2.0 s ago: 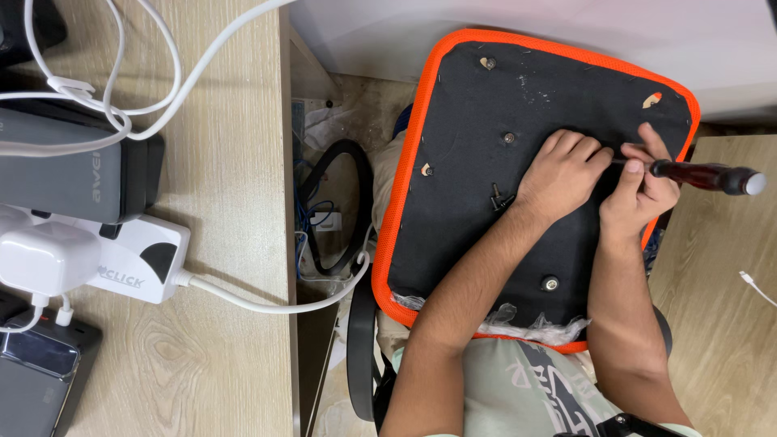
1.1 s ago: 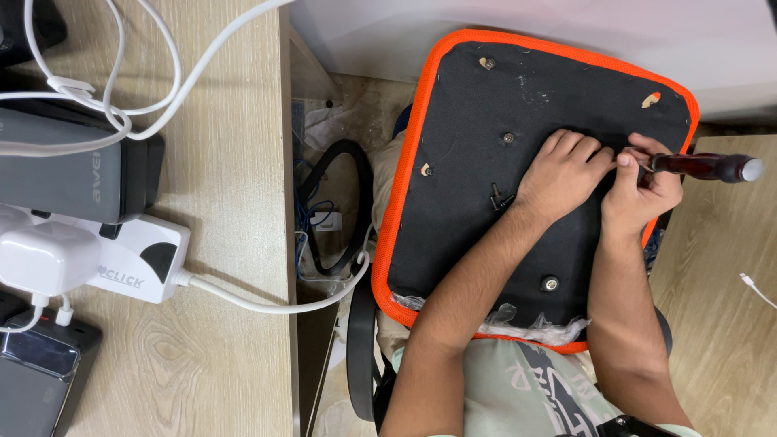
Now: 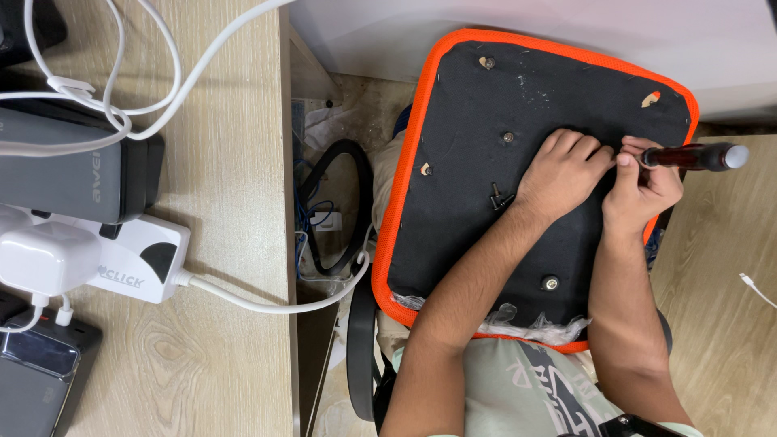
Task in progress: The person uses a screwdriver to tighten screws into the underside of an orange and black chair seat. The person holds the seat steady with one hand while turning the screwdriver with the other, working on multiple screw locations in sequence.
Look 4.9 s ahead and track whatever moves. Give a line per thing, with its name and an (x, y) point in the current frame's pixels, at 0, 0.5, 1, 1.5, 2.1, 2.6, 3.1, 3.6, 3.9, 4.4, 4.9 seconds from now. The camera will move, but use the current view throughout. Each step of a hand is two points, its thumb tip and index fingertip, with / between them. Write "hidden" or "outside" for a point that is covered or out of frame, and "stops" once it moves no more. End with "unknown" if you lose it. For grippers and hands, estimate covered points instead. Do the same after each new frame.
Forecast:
red and black screwdriver: (677, 158) (689, 158) (685, 158) (683, 158) (688, 160) (681, 158) (692, 163) (690, 160) (687, 153) (683, 155) (680, 152)

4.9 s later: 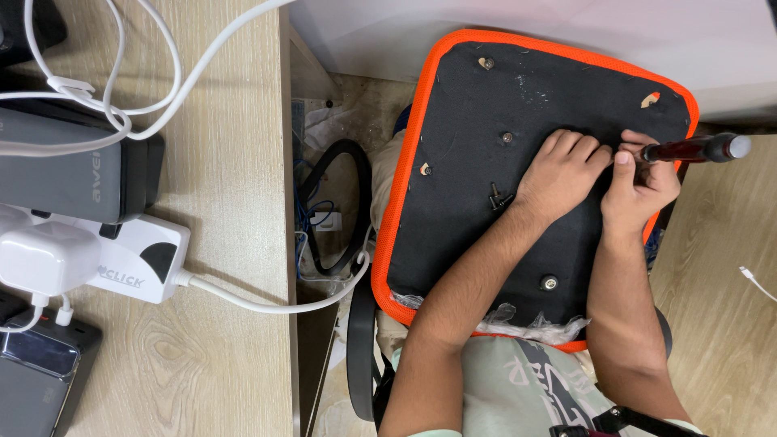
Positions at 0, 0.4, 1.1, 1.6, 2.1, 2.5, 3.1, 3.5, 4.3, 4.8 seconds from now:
red and black screwdriver: (679, 152) (681, 155) (682, 162) (680, 157) (677, 154) (682, 165) (678, 155) (683, 155) (672, 170) (680, 173)
right hand: (625, 149)/(627, 149) (625, 149)/(628, 144) (623, 149)/(628, 153) (625, 147)/(622, 156) (621, 144)/(621, 150) (624, 155)/(638, 141) (650, 160)/(648, 137) (650, 157)/(656, 142) (633, 163)/(657, 154) (641, 171)/(646, 143)

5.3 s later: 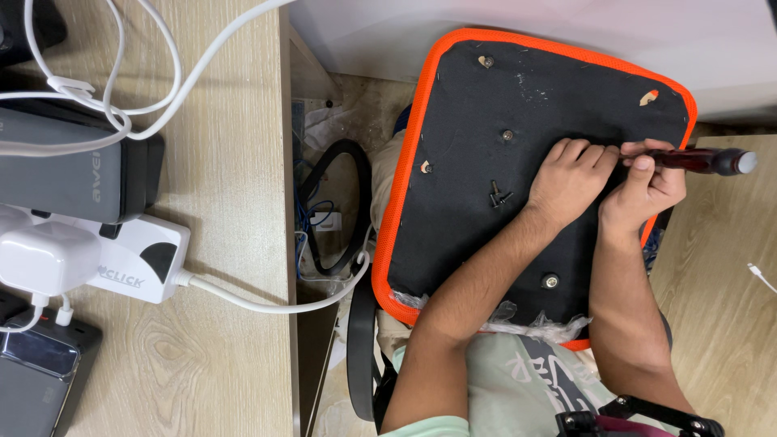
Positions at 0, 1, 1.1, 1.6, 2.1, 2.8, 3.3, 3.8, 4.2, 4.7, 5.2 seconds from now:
red and black screwdriver: (685, 159) (691, 156) (688, 156) (687, 154) (686, 152) (690, 149) (691, 153) (699, 165) (692, 179) (702, 190) (705, 188)
left hand: (605, 162)/(609, 151) (607, 166)/(623, 144) (607, 163)/(623, 146) (607, 163)/(623, 145) (606, 160)/(614, 146) (610, 160)/(615, 151) (609, 161)/(610, 156) (610, 166)/(614, 156) (610, 165)/(618, 144) (604, 165)/(613, 145) (603, 170)/(621, 141)
right hand: (644, 153)/(644, 143) (653, 162)/(660, 146) (652, 161)/(660, 144) (662, 163)/(654, 140) (656, 158)/(661, 141) (652, 158)/(661, 136) (643, 153)/(665, 133) (646, 166)/(672, 144) (643, 156)/(670, 138) (665, 167)/(684, 147) (665, 164)/(682, 146)

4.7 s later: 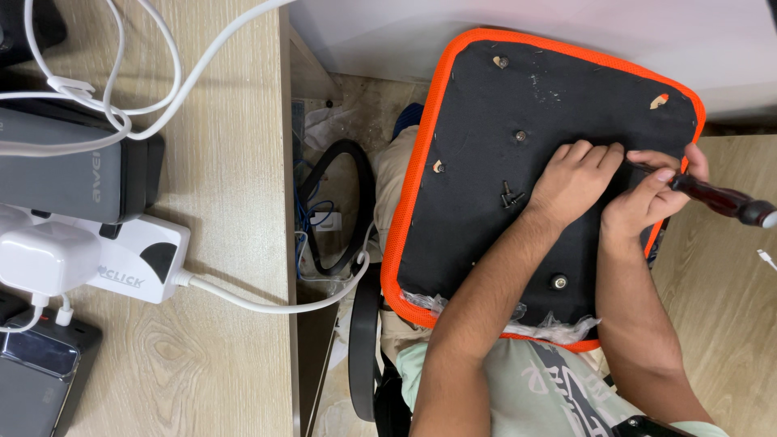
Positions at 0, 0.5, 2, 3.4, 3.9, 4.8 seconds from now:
orange and black chair seat: (544, 191) (542, 191) (534, 195) (525, 196) stops
red and black screwdriver: (704, 192) (707, 190) (687, 168) (629, 159) (679, 152) (657, 149)
left hand: (606, 166)/(615, 146) (605, 171)/(624, 142) (584, 191)/(598, 165) (576, 188)/(595, 157) (578, 190)/(592, 155) (570, 194)/(585, 167)
right hand: (667, 169)/(686, 149) (668, 165)/(684, 148) (658, 162)/(658, 148) (615, 178)/(602, 166) (671, 163)/(654, 147) (606, 156)/(638, 148)

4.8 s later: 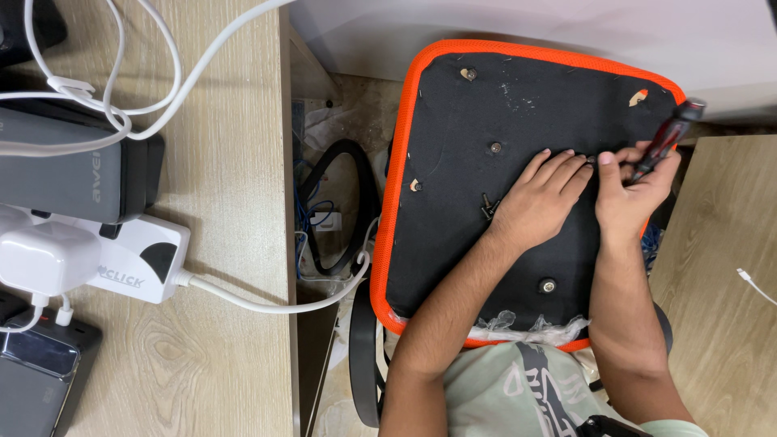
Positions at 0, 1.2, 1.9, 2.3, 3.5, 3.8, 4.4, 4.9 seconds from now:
red and black screwdriver: (658, 148) (610, 154) (605, 160) (600, 155) (611, 162) (605, 163) (603, 160) (597, 154)
left hand: (570, 193)/(585, 167) (567, 195)/(571, 179) (566, 204)/(567, 189) (562, 199)/(562, 189) (563, 205)/(564, 194) stops
right hand: (607, 156)/(639, 147) (585, 162)/(609, 154) (584, 168)/(606, 160) (581, 166)/(602, 154) (583, 170)/(613, 163) (583, 180)/(610, 165) (582, 174)/(610, 161) (579, 166)/(601, 154)

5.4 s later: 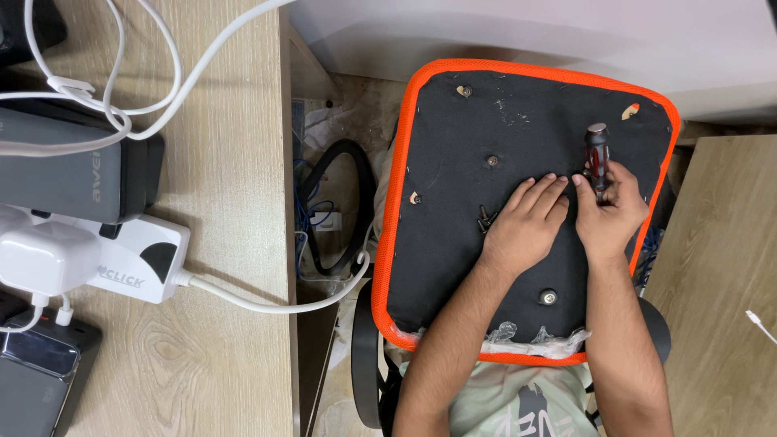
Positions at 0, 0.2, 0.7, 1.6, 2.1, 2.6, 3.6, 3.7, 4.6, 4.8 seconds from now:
left hand: (559, 211)/(560, 199) (561, 216)/(560, 203) (559, 216)/(559, 204) (558, 217)/(559, 204) (560, 218)/(559, 205) (556, 216)/(557, 202) (536, 192)/(536, 185) (499, 179)/(496, 165) (489, 163)/(477, 153) (484, 161)/(474, 153)
right hand: (578, 176)/(608, 164) (581, 176)/(609, 165) (582, 177)/(605, 164) (581, 182)/(624, 158) (585, 179)/(624, 159) (583, 174)/(616, 162) (573, 171)/(603, 152) (574, 170)/(599, 151) stops

